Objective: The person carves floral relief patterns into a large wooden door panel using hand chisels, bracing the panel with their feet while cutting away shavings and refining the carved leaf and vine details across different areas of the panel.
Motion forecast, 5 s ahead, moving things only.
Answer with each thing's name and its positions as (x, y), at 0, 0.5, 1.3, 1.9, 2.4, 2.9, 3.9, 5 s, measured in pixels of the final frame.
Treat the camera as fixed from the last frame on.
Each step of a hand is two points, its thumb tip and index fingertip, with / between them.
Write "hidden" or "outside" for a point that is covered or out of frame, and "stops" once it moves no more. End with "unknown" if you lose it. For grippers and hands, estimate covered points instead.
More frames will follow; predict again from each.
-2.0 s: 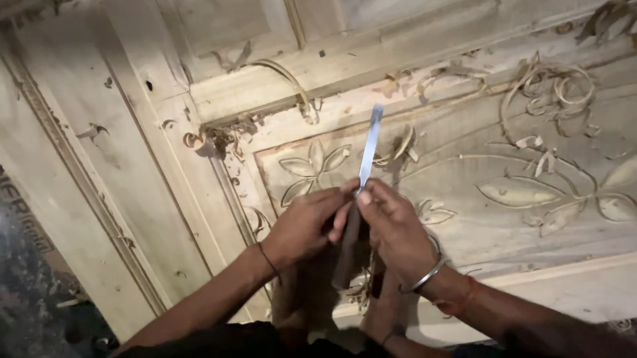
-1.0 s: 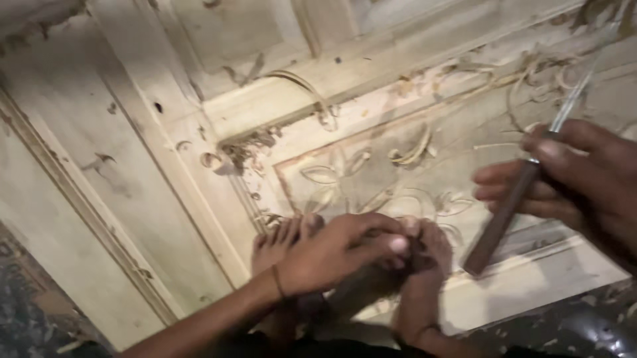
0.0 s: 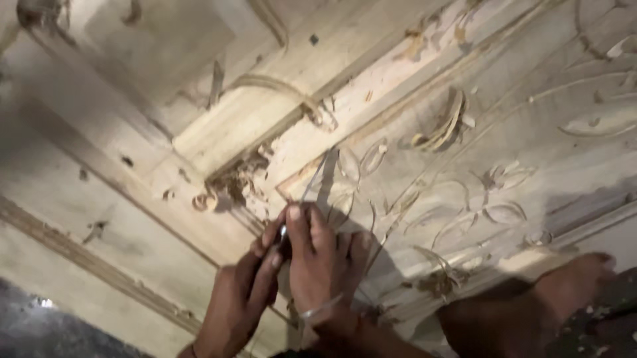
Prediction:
wood-handled flat chisel: (285, 230) (285, 235) (290, 230) (298, 223) (298, 224) (301, 215) (299, 225) (313, 212)
left hand: (272, 259)/(279, 260) (280, 260)/(285, 263) (289, 253)/(289, 262) (293, 247)/(294, 255) (295, 247)/(295, 258) (297, 246)/(298, 252) (299, 242)/(305, 254) (309, 238)/(311, 231)
right hand: (299, 203)/(274, 210) (296, 210)/(276, 231) (299, 208)/(283, 224) (306, 197)/(287, 210) (301, 203)/(286, 222) (306, 196)/(290, 212) (307, 200)/(293, 215) (329, 183)/(308, 203)

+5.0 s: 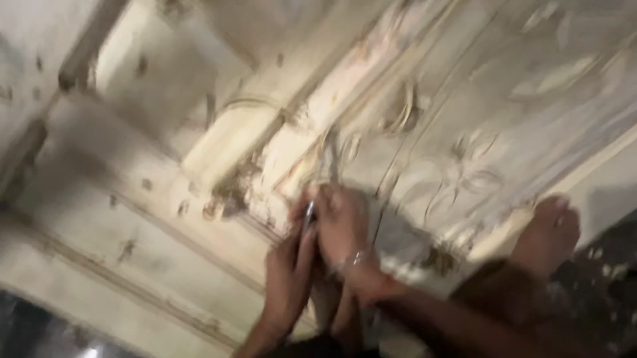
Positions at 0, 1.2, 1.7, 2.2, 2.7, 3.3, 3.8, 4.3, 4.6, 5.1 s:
wood-handled flat chisel: (311, 208) (305, 211) (304, 216) (307, 212) (316, 198) (315, 201) (313, 201) (314, 201) (316, 193) (313, 207)
left hand: (310, 232)/(313, 227) (307, 236)/(313, 242) (308, 239)/(314, 242) (309, 236)/(318, 241) (316, 221)/(319, 223) (319, 221)/(325, 221) (314, 223)/(316, 235) (317, 227)/(319, 242) (318, 221)/(314, 202) (315, 231)/(323, 235)
right hand: (319, 177)/(304, 200) (306, 187)/(294, 207) (305, 190)/(294, 207) (310, 190)/(300, 208) (317, 175)/(307, 192) (322, 174)/(311, 187) (319, 175)/(306, 191) (314, 181)/(303, 196) (316, 174)/(305, 196) (312, 187)/(302, 202)

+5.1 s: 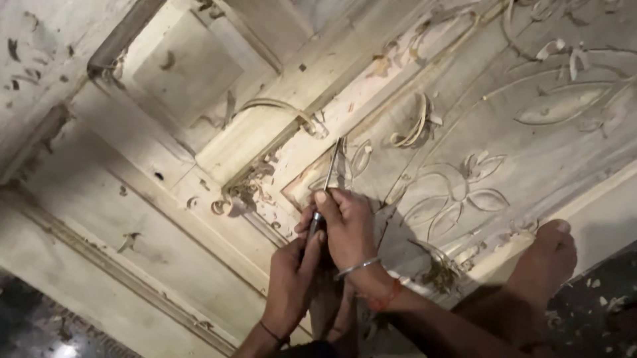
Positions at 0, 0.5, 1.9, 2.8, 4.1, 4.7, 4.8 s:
left hand: (317, 239)/(324, 245) (314, 238)/(323, 253) (311, 238)/(316, 253) (307, 234)/(315, 249) (315, 229)/(325, 243) (309, 241)/(319, 254) (313, 237)/(319, 258)
right hand: (318, 196)/(307, 210) (314, 194)/(304, 209) (317, 190)/(304, 204) (313, 190)/(300, 203) (322, 185)/(309, 195) (312, 199)/(298, 207) (319, 191)/(306, 204)

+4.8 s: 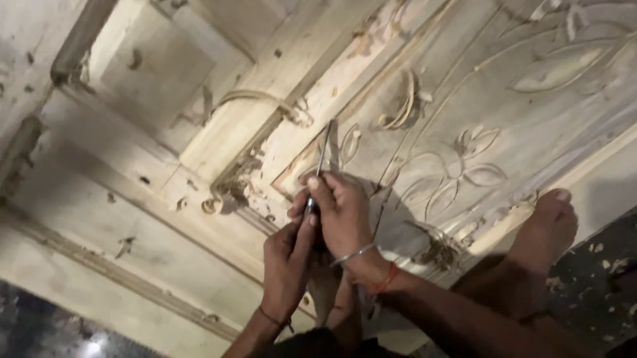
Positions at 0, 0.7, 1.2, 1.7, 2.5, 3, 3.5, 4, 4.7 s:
wood-handled flat chisel: (311, 203) (312, 204) (312, 205) (317, 199) (320, 191) (321, 190) (317, 200) (320, 201) (327, 193)
left hand: (310, 225)/(317, 245) (312, 222)/(323, 233) (314, 218)/(322, 233) (317, 220)/(329, 226) (319, 215)/(326, 224) (322, 214)/(326, 237) (315, 211)/(330, 218) (320, 215)/(319, 196) (325, 219)/(336, 230)
right hand: (311, 179)/(299, 193) (310, 176)/(299, 185) (312, 179)/(300, 183) (316, 172)/(304, 183) (324, 167)/(310, 183) (319, 168)/(309, 178) (319, 174)/(307, 185) (319, 171)/(309, 182) (323, 168)/(312, 179)

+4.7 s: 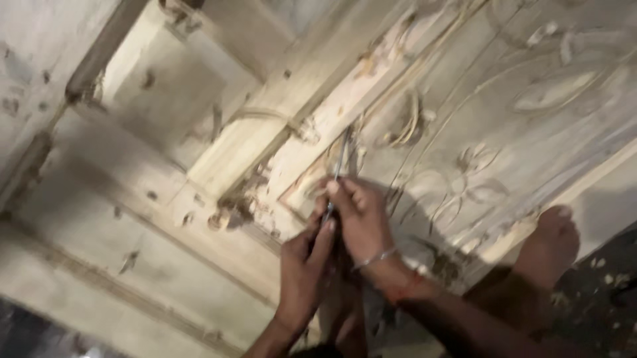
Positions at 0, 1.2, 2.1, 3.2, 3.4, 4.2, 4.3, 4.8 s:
wood-handled flat chisel: (330, 207) (402, 168) (410, 191) (419, 188) (413, 184) (407, 189) (407, 197) (399, 197)
left hand: (329, 233)/(339, 243) (369, 170)/(374, 131) (375, 142)/(394, 148) (378, 147)/(394, 152) (374, 141)/(393, 149) (370, 148)/(386, 158) (371, 157)/(387, 164) (362, 156)/(377, 159)
right hand: (328, 183)/(316, 193) (408, 129)/(392, 143) (406, 189)/(397, 197) (444, 215)/(426, 183) (439, 211)/(423, 180) (440, 202)/(403, 181) (432, 218)/(407, 191) (425, 212)/(393, 198)

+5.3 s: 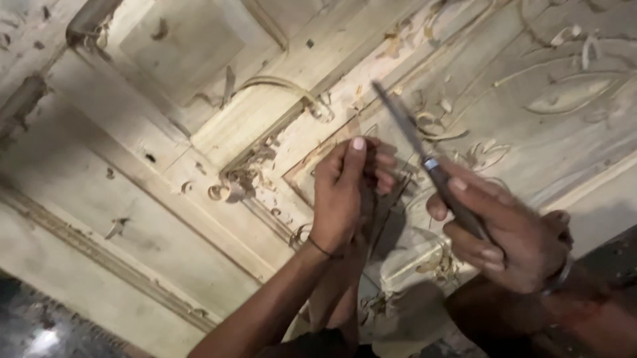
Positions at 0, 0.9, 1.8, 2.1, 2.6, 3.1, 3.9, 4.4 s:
wood-handled flat chisel: (430, 164) (386, 203) (314, 188) (283, 213) (290, 217) (296, 217) (306, 210) (316, 195)
long arched wood shaving: (286, 84) (242, 79) (233, 97) stops
left hand: (354, 139)/(379, 141) (270, 129)/(257, 99) (309, 230)/(304, 201) (278, 249)/(273, 216) (283, 251)/(278, 220) (291, 246)/(289, 216) (299, 248)/(295, 221) (311, 229)/(308, 200)
right hand: (454, 179)/(418, 158) (388, 231)/(393, 197) (319, 198)/(306, 185) (288, 200)/(279, 205) (296, 201)/(292, 200) (303, 202)/(302, 201) (309, 195)/(306, 202) (325, 177)/(326, 170)

